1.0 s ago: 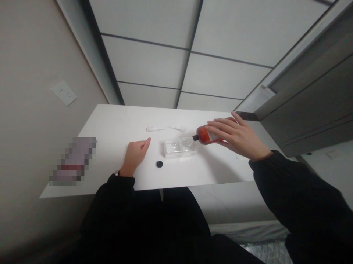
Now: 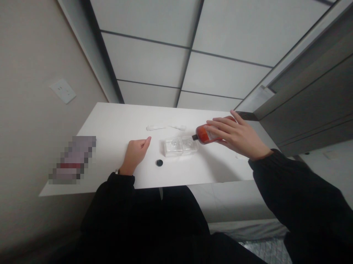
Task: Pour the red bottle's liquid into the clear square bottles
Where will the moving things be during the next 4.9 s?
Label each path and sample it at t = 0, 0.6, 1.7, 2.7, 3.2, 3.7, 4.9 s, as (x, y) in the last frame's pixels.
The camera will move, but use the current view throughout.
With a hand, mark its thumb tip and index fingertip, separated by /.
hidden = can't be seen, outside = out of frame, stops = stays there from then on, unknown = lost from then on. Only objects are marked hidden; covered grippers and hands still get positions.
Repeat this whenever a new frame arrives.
red bottle: (211, 133) (212, 134) (202, 145) (198, 143) (196, 142) (195, 142) (190, 142)
clear square bottle: (173, 147) (173, 147) (173, 150) (175, 155) stops
left hand: (150, 139)/(140, 151) (150, 139)/(139, 150) (171, 159)/(170, 144) (159, 142)/(162, 135) (160, 142)/(163, 136) (161, 142)/(163, 138) (161, 142)/(164, 140)
right hand: (215, 136)/(202, 127) (215, 138)/(206, 125) (202, 155)/(203, 134) (200, 149)/(194, 137) (200, 146)/(191, 137) (200, 144)/(187, 136) (199, 139)/(184, 137)

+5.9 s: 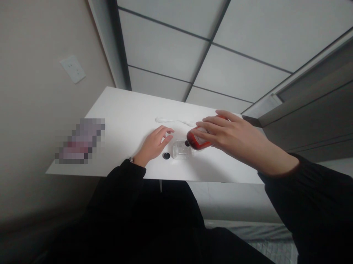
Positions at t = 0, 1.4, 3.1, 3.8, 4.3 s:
red bottle: (201, 137) (226, 136) (214, 130) (228, 139) (220, 128)
left hand: (173, 135)/(174, 134) (172, 134)/(173, 134) (172, 134)/(173, 135) (169, 132)/(170, 132) (180, 157)/(180, 134)
right hand: (206, 133)/(194, 132) (224, 144)/(228, 127) (215, 122)/(201, 129) (224, 147)/(226, 130) (211, 132)/(218, 119)

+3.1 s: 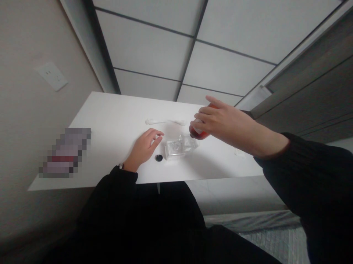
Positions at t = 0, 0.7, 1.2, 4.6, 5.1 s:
red bottle: (200, 129) (215, 136) (205, 126) stops
small black cap: (159, 158) (159, 158) (159, 158) (145, 152) (143, 150)
clear square bottle: (175, 149) (175, 149) (173, 147) (158, 137) (158, 137)
left hand: (162, 136)/(164, 137) (158, 135)/(160, 135) (173, 159)/(170, 135) (148, 154)/(150, 149) (145, 152)/(147, 147)
right hand: (202, 121)/(190, 128) (214, 145)/(215, 127) (202, 131)/(208, 117) unknown

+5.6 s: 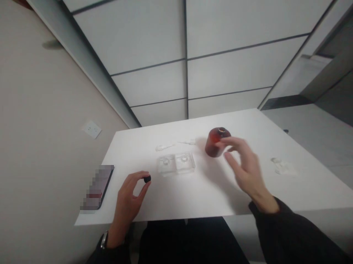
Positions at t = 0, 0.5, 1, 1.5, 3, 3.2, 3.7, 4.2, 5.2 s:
red bottle: (217, 142) (217, 142) (217, 141) (206, 154) (207, 154) (207, 154) stops
small black cap: (147, 179) (145, 178) (149, 172) (204, 139) hidden (207, 140) (209, 143) stops
clear dropper top: (163, 147) (163, 147) (163, 147) (163, 147) (163, 147) (163, 147) (161, 147) (159, 146) (160, 158)
left hand: (148, 180)/(148, 176) (145, 180)/(145, 175) (151, 174)/(152, 170) (204, 144)/(213, 136) (212, 146)/(223, 147) (212, 144)/(212, 142) (186, 131)/(196, 127) (161, 146)/(159, 143) (164, 161)/(162, 158)
right hand: (211, 156)/(210, 141) (199, 167)/(191, 145) (214, 146)/(237, 125) (203, 161)/(206, 143) (202, 160)/(205, 144) (202, 160)/(205, 143) (202, 160)/(206, 143) (204, 161)/(207, 141) (229, 149)/(214, 141)

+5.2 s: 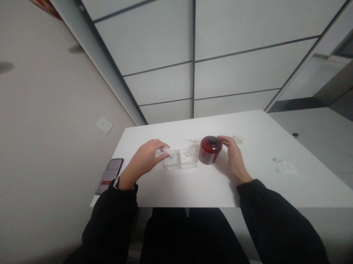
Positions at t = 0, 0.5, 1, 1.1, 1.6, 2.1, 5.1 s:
clear dropper top: (194, 140) (194, 140) (192, 135) (191, 134) (189, 128) (186, 140) (188, 151)
left hand: (170, 154)/(168, 152) (193, 136)/(194, 129) unknown
right hand: (230, 145)/(217, 139) (261, 150)/(252, 148) (281, 160)/(277, 162) (277, 160)/(272, 161) (262, 159)/(258, 158) (261, 159)/(257, 158) unknown

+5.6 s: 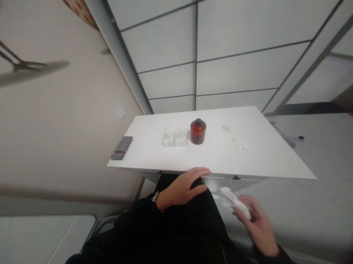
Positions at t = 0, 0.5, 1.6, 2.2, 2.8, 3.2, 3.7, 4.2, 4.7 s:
white tissue: (234, 202) (183, 157) (185, 163) (176, 165) (183, 168) (191, 160) (218, 152) (217, 157) (235, 153)
left hand: (202, 185)/(206, 174) (177, 149)/(183, 152) (179, 164)/(187, 157) (176, 159)/(179, 161) (181, 156)/(181, 161) (182, 156)/(183, 151) (171, 152)/(175, 151) (165, 148)/(168, 147) (163, 136)/(162, 127)
right hand: (221, 197)/(221, 193) (188, 154)/(190, 154) (184, 160)/(189, 162) (179, 161)/(181, 162) (190, 154)/(192, 157) (201, 153)/(198, 151) (205, 156)/(210, 144) (202, 161)/(206, 149) (219, 156)/(224, 144)

